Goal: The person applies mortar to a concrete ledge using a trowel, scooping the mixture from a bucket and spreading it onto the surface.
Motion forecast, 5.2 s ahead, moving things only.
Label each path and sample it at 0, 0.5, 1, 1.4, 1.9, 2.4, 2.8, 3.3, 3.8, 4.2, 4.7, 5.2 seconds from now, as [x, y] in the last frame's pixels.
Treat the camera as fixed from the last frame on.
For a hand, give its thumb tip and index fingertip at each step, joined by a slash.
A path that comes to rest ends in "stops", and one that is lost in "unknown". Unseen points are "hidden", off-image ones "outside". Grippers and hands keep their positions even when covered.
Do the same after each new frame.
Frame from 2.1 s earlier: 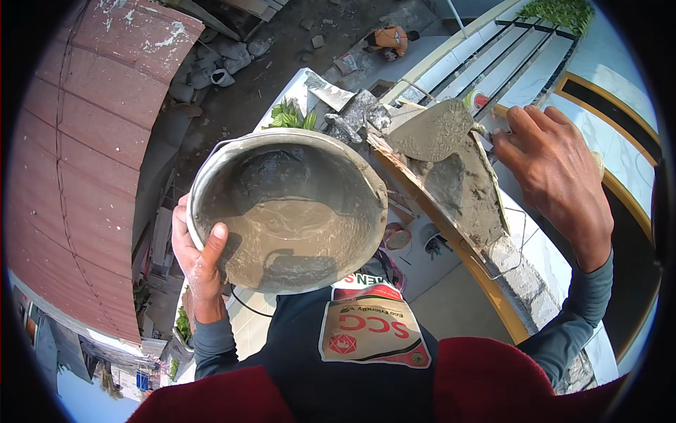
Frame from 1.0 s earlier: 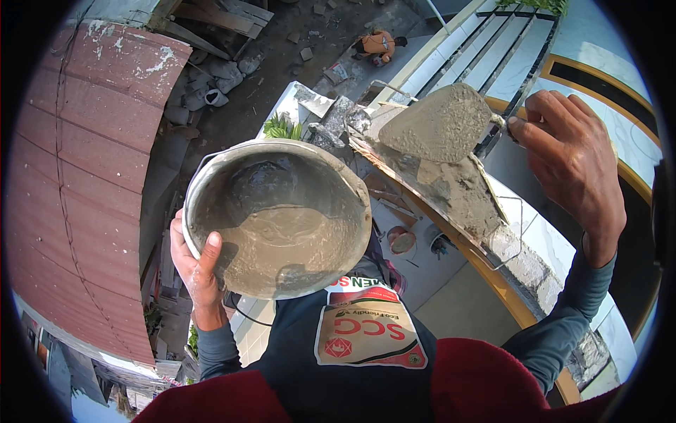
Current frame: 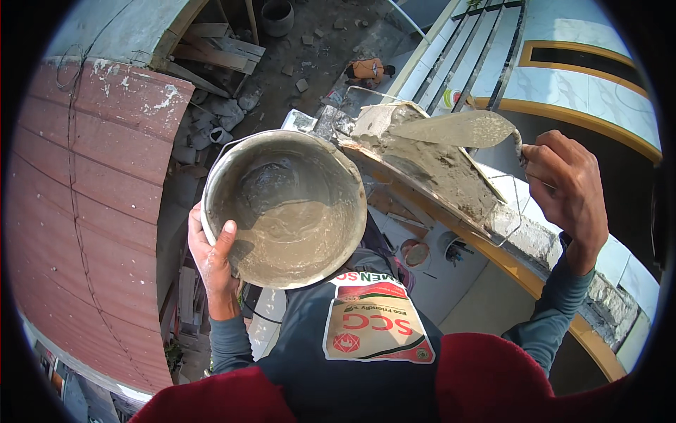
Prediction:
gray mortar bucket: [284, 208] [284, 210] [290, 213] [307, 221] [349, 232] [315, 209] [297, 202] [285, 203] [280, 201] [275, 198] [269, 192] [264, 184]
trowel with wooden handle: [491, 132] [320, 182] [305, 225] [351, 236] [464, 261] [499, 220] [501, 221] [469, 207] [431, 194] [415, 232] [453, 202] [434, 249]
left hand: [235, 222]/[217, 200] [247, 233]/[228, 193] [250, 239]/[226, 195] [258, 248]/[238, 198] [295, 248]/[287, 199] [262, 235]/[253, 179] [245, 227]/[235, 173] [237, 223]/[230, 172] [234, 222]/[228, 172] [229, 219]/[223, 168] [224, 212]/[218, 161] [220, 206]/[217, 157]
right hand: [538, 173]/[533, 158] [363, 212]/[363, 199] [332, 238]/[344, 235] [381, 260]/[376, 263] [484, 288]/[468, 282] [496, 248]/[505, 240] [484, 253]/[495, 244] [448, 234]/[457, 231] [418, 203]/[428, 208] [399, 244]/[409, 249] [445, 221]/[432, 213] [417, 269]/[408, 262]

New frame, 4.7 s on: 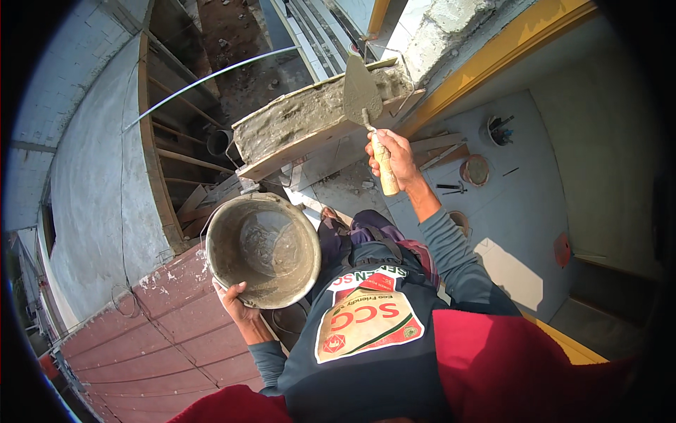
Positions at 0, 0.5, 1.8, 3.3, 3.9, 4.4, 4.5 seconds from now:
trowel with wooden handle: [367, 114] [408, 156] [388, 109] [407, 110] [411, 112] [451, 125] [446, 133]
right hand: [380, 131]/[370, 138] [414, 185]/[407, 189] [403, 145]/[406, 130] [436, 113]/[420, 117] [445, 113]/[425, 117] [486, 131]/[464, 137] [478, 136]/[457, 143]

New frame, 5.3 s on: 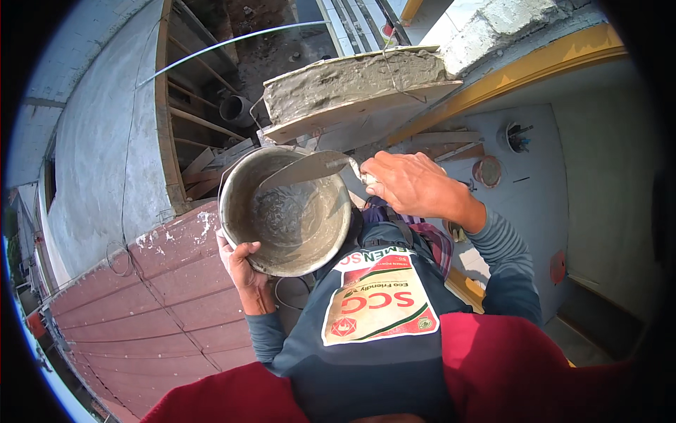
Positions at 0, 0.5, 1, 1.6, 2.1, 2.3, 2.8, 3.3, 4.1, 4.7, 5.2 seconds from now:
gray mortar bucket: [285, 210] [298, 200] [332, 180] [350, 174] [342, 177] [338, 178] [339, 181] [339, 181] [337, 182] stops
trowel with wooden handle: [334, 165] [326, 181] [366, 181] [456, 111] [451, 67] [475, 66] [461, 68] [464, 57] [463, 56] [462, 55] [468, 60]
left hand: [255, 246]/[234, 220] [272, 232]/[247, 209] [301, 212]/[271, 185] [308, 206]/[285, 176] [305, 209]/[283, 180] [303, 210]/[281, 183] [302, 211]/[282, 183] [304, 210]/[284, 182] [300, 209]/[281, 183] stops
right hand: [375, 186]/[376, 173] [361, 193]/[362, 186] [403, 181]/[412, 190] [497, 119]/[488, 133] [468, 99]/[471, 87] [477, 98]/[483, 88] [479, 102]/[481, 88] [495, 71]/[491, 66] [490, 72]/[487, 68] [492, 69]/[487, 65] [500, 74]/[496, 74]

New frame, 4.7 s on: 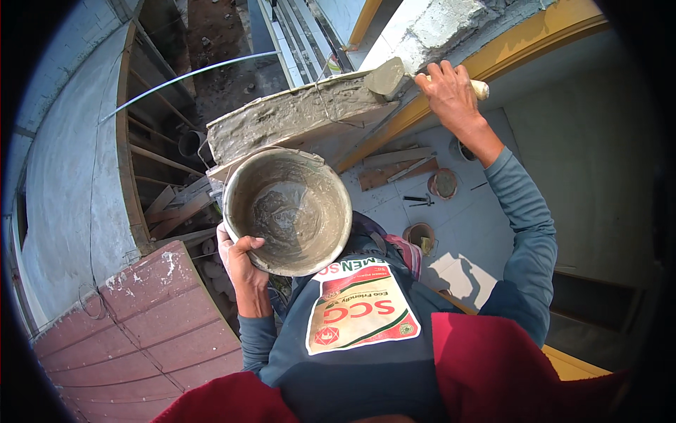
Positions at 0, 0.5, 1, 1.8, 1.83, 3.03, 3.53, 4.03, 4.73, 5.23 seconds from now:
gray mortar bucket: [287, 211] [288, 212] [297, 208] [313, 204] [313, 203] [304, 210] [325, 200] [353, 189] [345, 187] [347, 185]
trowel with wooden handle: [399, 76] [405, 80] [386, 114] [362, 184] [365, 182] [385, 163] [394, 169] [372, 197] [393, 134] [410, 77]
left hand: [259, 242]/[239, 219] [259, 242]/[239, 218] [266, 234]/[248, 210] [280, 226]/[264, 189] [279, 227]/[264, 189] [273, 229]/[259, 193] [292, 217]/[280, 190] [328, 201]/[315, 175] [317, 203]/[301, 177] [320, 201]/[304, 174]
right hand: [428, 84]/[423, 82] [435, 89]/[432, 89] [419, 149]/[417, 132] [386, 210]/[383, 200] [389, 209]/[385, 198] [400, 174]/[390, 181] [415, 193]/[410, 185] [387, 206]/[396, 206] unknown

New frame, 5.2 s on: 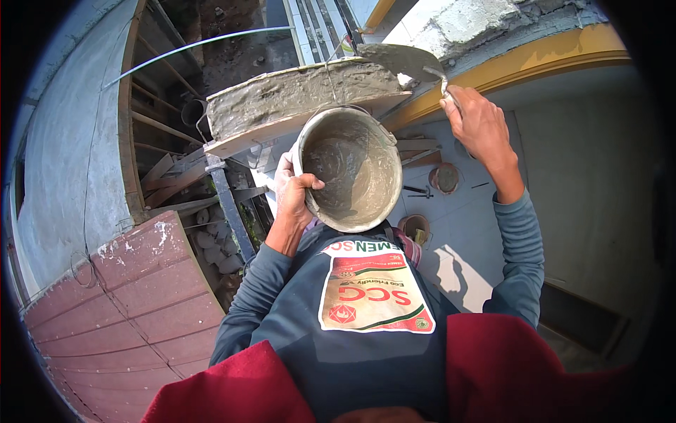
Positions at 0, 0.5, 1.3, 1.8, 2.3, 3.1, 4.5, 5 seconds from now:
trowel with wooden handle: [425, 68] [421, 69] [368, 147] [367, 193] [370, 175] [412, 74] [430, 76] [424, 92]
left hand: [318, 183]/[305, 154] [320, 184]/[307, 155] [328, 192]/[320, 148] [328, 194]/[318, 151] [317, 194]/[307, 158] [317, 186]/[303, 156] [308, 192]/[295, 162] [308, 194]/[296, 163]
right hand: [446, 102]/[455, 101] [439, 104]/[448, 96] [389, 166]/[390, 165] [394, 190]/[406, 192] [399, 180]/[412, 190] [442, 99]/[448, 98] [446, 111]/[451, 100] [433, 128]/[442, 117]

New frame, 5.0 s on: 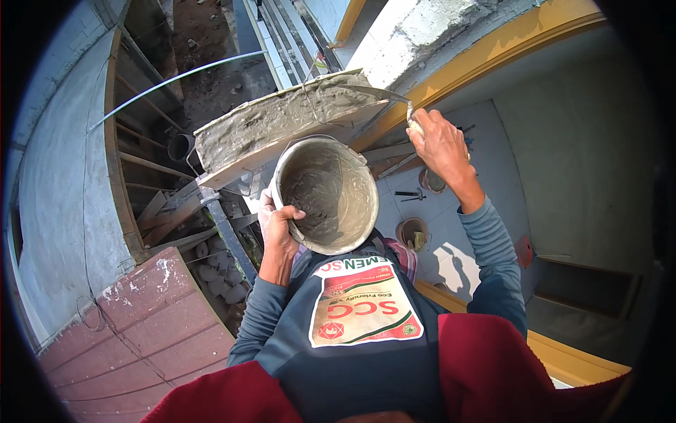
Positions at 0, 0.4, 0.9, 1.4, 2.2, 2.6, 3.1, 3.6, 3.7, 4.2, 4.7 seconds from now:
gray mortar bucket: [325, 195] [324, 196] [324, 199] [329, 208] [402, 206] [392, 209] [366, 211] [350, 216] [353, 213] [356, 193] [340, 180]
trowel with wooden handle: [397, 98] [404, 93] [391, 105] [353, 201] [410, 195] [405, 218] [374, 209] [368, 207] [370, 200] [358, 209] [356, 189]
left hand: [300, 215]/[284, 187] [298, 216]/[282, 193] [296, 220]/[282, 198] [309, 226]/[295, 208] [387, 213]/[383, 193] [376, 217]/[371, 197] [347, 224]/[338, 204] [331, 230]/[321, 208] [334, 228]/[324, 205] [335, 205]/[325, 183] [315, 192]/[310, 170]
right hand: [411, 132]/[418, 119] [413, 129]/[422, 118] [392, 138]/[398, 133] [369, 219]/[369, 211] [419, 210]/[420, 205] [407, 221]/[409, 220] [389, 225]/[388, 217] [384, 225]/[384, 217] [383, 219]/[385, 214] [372, 214]/[376, 221] [373, 199]/[374, 207]

